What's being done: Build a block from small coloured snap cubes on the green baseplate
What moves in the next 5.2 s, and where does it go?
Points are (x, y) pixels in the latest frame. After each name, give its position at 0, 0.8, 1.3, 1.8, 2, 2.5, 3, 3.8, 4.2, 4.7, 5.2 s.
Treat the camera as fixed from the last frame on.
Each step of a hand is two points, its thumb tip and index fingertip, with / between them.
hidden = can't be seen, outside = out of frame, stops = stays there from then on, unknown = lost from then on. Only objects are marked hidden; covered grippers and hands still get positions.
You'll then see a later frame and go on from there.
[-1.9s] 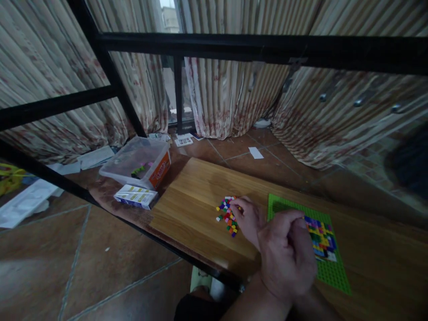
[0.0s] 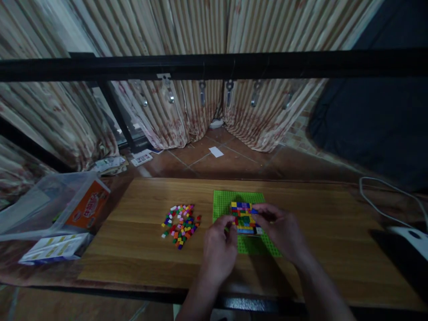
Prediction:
pile of coloured snap cubes: (181, 224) (181, 224) (181, 224) (181, 224) (181, 224) (181, 224) (181, 224) (181, 224) (181, 224) (185, 228) (190, 227)
blue snap cube: (254, 211) (270, 211) (244, 219) (244, 219) hidden hidden hidden hidden hidden hidden hidden
left hand: (234, 226)/(238, 220) (241, 230)/(243, 221) (235, 227)/(241, 218) (236, 229)/(244, 219) (236, 230)/(244, 220) (237, 231)/(243, 219) (242, 238)/(245, 223) (221, 223)/(229, 216) (166, 205)/(168, 201) (173, 209)/(181, 201) (167, 205)/(179, 199)
right hand: (253, 215)/(250, 210) (270, 213)/(265, 208) (245, 223)/(241, 219) (243, 220)/(239, 216) (245, 219)/(241, 213) (247, 211)/(255, 200) (244, 214)/(253, 201) (257, 209)/(256, 201) (248, 220)/(241, 208) (186, 208)/(186, 197) (194, 206)/(192, 201)

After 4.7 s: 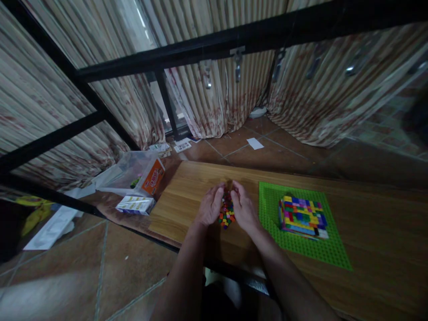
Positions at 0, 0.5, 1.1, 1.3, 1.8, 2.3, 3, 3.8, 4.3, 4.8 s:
orange snap cube: hidden hidden hidden (234, 225) (233, 223) (283, 204) (293, 215) hidden hidden hidden
left hand: (221, 189)/(226, 184) (216, 185)/(224, 182) (201, 178)/(210, 178) (208, 179)/(213, 179) (218, 184)/(219, 182) (257, 203)/(260, 200) (293, 224)/(297, 214) (297, 226)/(297, 212) stops
right hand: (233, 190)/(231, 181) (241, 190)/(237, 186) (241, 226)/(237, 224) (237, 230)/(237, 229) (235, 226)/(236, 229) (284, 207)/(279, 201) (298, 212)/(292, 210) (299, 208)/(300, 198) stops

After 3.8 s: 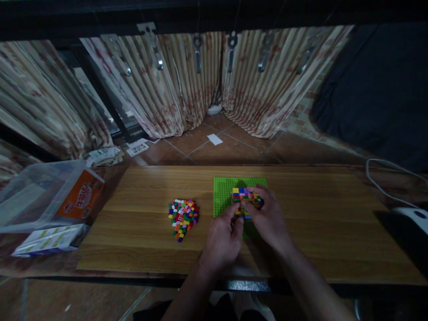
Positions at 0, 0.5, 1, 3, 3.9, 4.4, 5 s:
red-orange snap cube: hidden hidden hidden hidden (227, 202) (228, 208) (241, 205)
left hand: (243, 218)/(244, 204) (244, 220)/(245, 204) (242, 220)/(245, 205) (204, 220)/(211, 208) (224, 204)/(227, 207) (226, 209)/(231, 214) (223, 203)/(229, 209)
right hand: (245, 200)/(246, 189) (244, 199)/(246, 191) (243, 199)/(246, 191) (203, 217)/(198, 210) (227, 205)/(227, 200) (230, 206)/(228, 209) (243, 207)/(242, 206)

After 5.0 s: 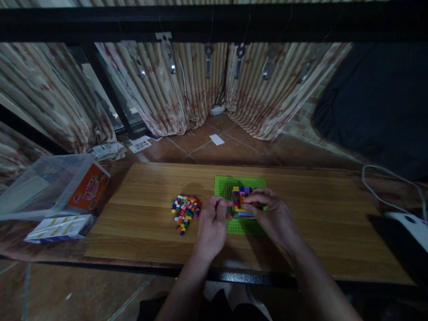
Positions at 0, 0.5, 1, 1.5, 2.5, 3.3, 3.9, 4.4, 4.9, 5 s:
left hand: (225, 200)/(230, 206) (233, 203)/(239, 208) (235, 203)/(240, 206) (236, 205)/(240, 206) (235, 203)/(235, 198) (242, 198)/(241, 197) (228, 202)/(230, 198) (231, 207)/(240, 201) stops
right hand: (243, 205)/(242, 203) (241, 203)/(241, 203) (246, 200)/(248, 191) (245, 200)/(246, 191) (253, 191)/(251, 189) (244, 201)/(237, 197) (245, 198)/(242, 198) (240, 201)/(238, 201) (244, 197)/(248, 188) (241, 197)/(247, 187)

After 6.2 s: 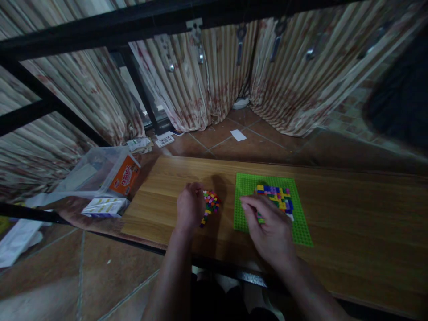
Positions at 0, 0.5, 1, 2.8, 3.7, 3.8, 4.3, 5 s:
left hand: (199, 191)/(204, 187) (191, 190)/(196, 187) (205, 192)/(213, 195) (263, 203)/(263, 206) (259, 205)/(265, 206) (259, 205)/(265, 206) (253, 204)/(260, 205) (188, 183)/(189, 185)
right hand: (246, 206)/(238, 202) (222, 202)/(216, 202) (221, 200)/(217, 198) (280, 189)/(285, 183) (266, 198)/(276, 185) (266, 198)/(276, 185) (270, 194)/(276, 182) (223, 206)/(216, 204)

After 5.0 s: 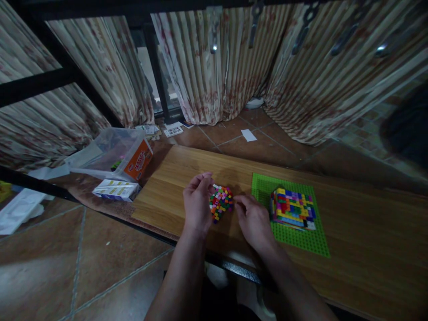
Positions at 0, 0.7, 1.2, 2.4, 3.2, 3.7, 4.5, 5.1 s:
orange snap cube: hidden hidden (227, 191) (292, 196) (283, 197) (285, 198) hidden hidden
left hand: (213, 175)/(212, 178) (212, 174)/(209, 174) (218, 175)/(214, 174) (266, 205)/(271, 204) (283, 214)/(286, 199) (281, 215)/(284, 202) (281, 222)/(280, 203) (281, 222)/(280, 200)
right hand: (240, 204)/(232, 201) (229, 190)/(227, 192) (231, 193)/(228, 194) (295, 198)/(292, 195) (288, 202)/(282, 196) (288, 201)/(283, 195) (292, 199)/(294, 187) (285, 197)/(291, 189)

